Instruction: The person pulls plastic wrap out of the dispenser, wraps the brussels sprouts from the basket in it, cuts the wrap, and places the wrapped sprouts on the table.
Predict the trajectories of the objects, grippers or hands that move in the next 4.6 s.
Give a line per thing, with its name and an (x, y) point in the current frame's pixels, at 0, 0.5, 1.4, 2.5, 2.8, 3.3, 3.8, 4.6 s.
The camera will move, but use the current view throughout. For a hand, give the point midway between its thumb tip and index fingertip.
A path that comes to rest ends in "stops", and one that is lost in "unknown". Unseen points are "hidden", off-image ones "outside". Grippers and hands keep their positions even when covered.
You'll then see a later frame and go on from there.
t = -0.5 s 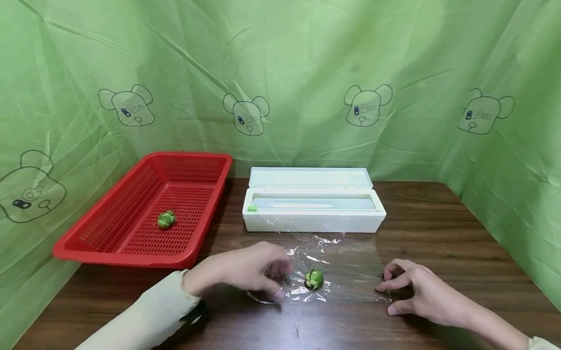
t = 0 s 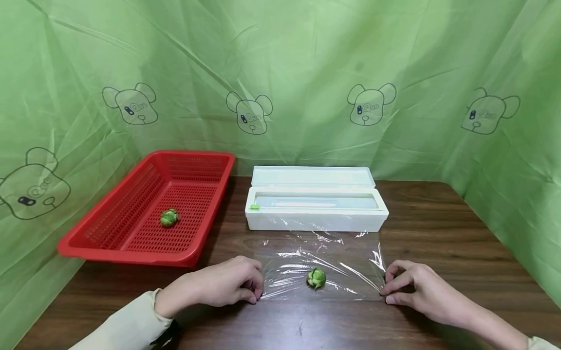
brussels sprout: (316, 278) (316, 278) (316, 278) (323, 276) (322, 275) (321, 273) (319, 269) (317, 262)
clear plastic wrap sheet: (320, 266) (320, 262) (318, 258) (323, 257) (325, 256) (323, 256) (322, 253) (317, 250)
left hand: (253, 305) (256, 292) (257, 271) (323, 282) (324, 277) (322, 271) (319, 265) (316, 265)
right hand: (383, 302) (388, 287) (379, 273) (377, 274) (374, 267) (328, 278) (321, 272) (319, 259)

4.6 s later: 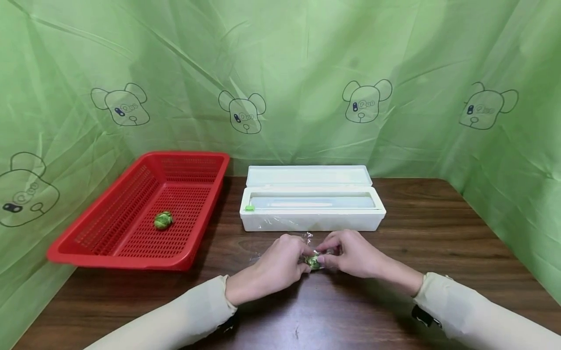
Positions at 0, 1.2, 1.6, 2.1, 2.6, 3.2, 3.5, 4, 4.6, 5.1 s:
brussels sprout: (314, 262) (312, 252) (313, 249) (309, 244) stops
clear plastic wrap sheet: (314, 251) (311, 245) (313, 243) (310, 240) (311, 239) (311, 239) (310, 242) (302, 242) stops
left hand: (312, 266) (309, 257) (309, 254) (305, 250) (304, 248) (303, 247) (288, 241) (245, 214) (249, 210) (249, 210)
right hand: (315, 260) (313, 255) (315, 255) (312, 247) (316, 245) (320, 246) (325, 237) (273, 215) (239, 209) (243, 208)

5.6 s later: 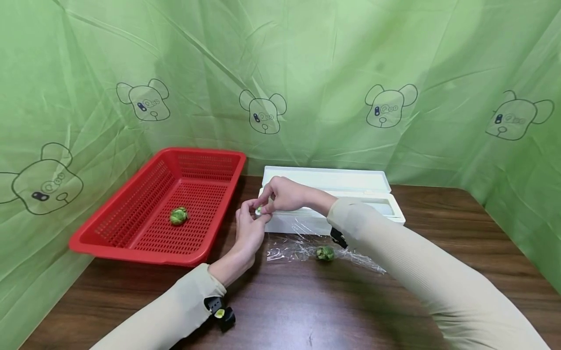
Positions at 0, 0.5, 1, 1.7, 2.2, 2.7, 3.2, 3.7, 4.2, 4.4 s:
green slide cutter of the dispenser: (261, 209) (264, 209) (267, 209) (275, 209) (299, 210) (326, 211) (350, 213) (376, 215) (391, 216) (394, 216)
right hand: (257, 211) (261, 212) (264, 212) (273, 213) (297, 215) (324, 216) (348, 216) (376, 219) (391, 220) (394, 219)

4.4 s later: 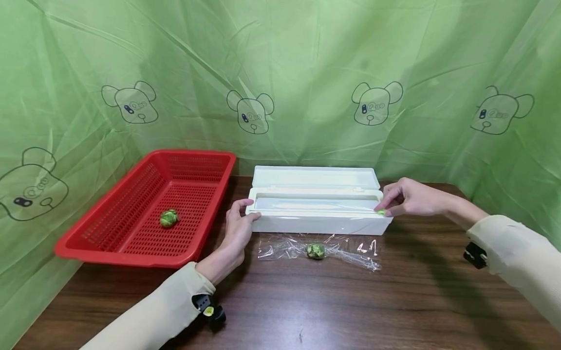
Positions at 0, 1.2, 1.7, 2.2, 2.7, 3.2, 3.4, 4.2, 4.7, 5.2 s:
left hand: (254, 209) (261, 212) (262, 214) (263, 217) (262, 224) (261, 229) (261, 230) (264, 233) (266, 236) (269, 234)
right hand: (382, 216) (378, 220) (377, 220) (380, 222) (384, 228) (381, 241) (379, 243) (376, 250) (375, 256) (367, 264)

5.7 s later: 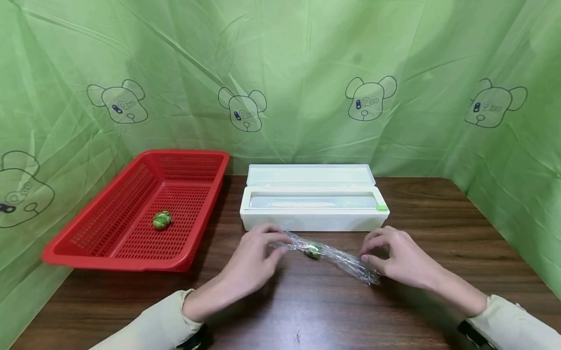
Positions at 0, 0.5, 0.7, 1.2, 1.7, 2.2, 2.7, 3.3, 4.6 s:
brussels sprout: (313, 250) (314, 250) (314, 251) (311, 252) (310, 262) (311, 261) (312, 261) (313, 262) (317, 267)
clear plastic wrap sheet: (320, 252) (316, 250) (314, 251) (312, 252) (312, 262) (314, 262) (315, 263) (320, 272) (312, 255)
left hand: (288, 246) (304, 247) (302, 253) (301, 257) (300, 258) (292, 256) (292, 254) (295, 259) (307, 270)
right hand: (361, 261) (327, 254) (324, 255) (321, 257) (325, 271) (324, 271) (324, 270) (324, 275) (314, 255)

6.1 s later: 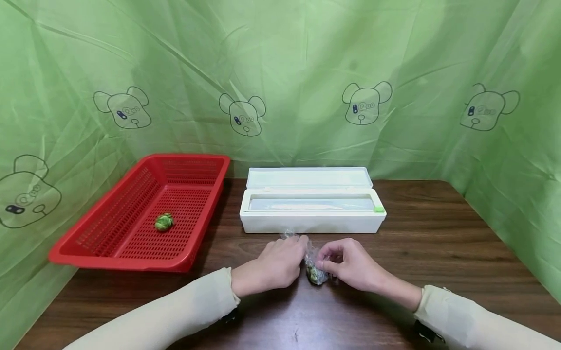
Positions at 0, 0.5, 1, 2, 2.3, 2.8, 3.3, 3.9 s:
clear plastic wrap sheet: (313, 265) (311, 260) (311, 257) (310, 255) (311, 258) (308, 268) (310, 279) (307, 279)
left hand: (298, 258) (311, 261) (308, 263) (316, 273) (313, 269) (306, 266) (307, 270) (304, 276)
right hand: (316, 268) (314, 267) (312, 261) (310, 251) (311, 250) (315, 269) (315, 282) (312, 284)

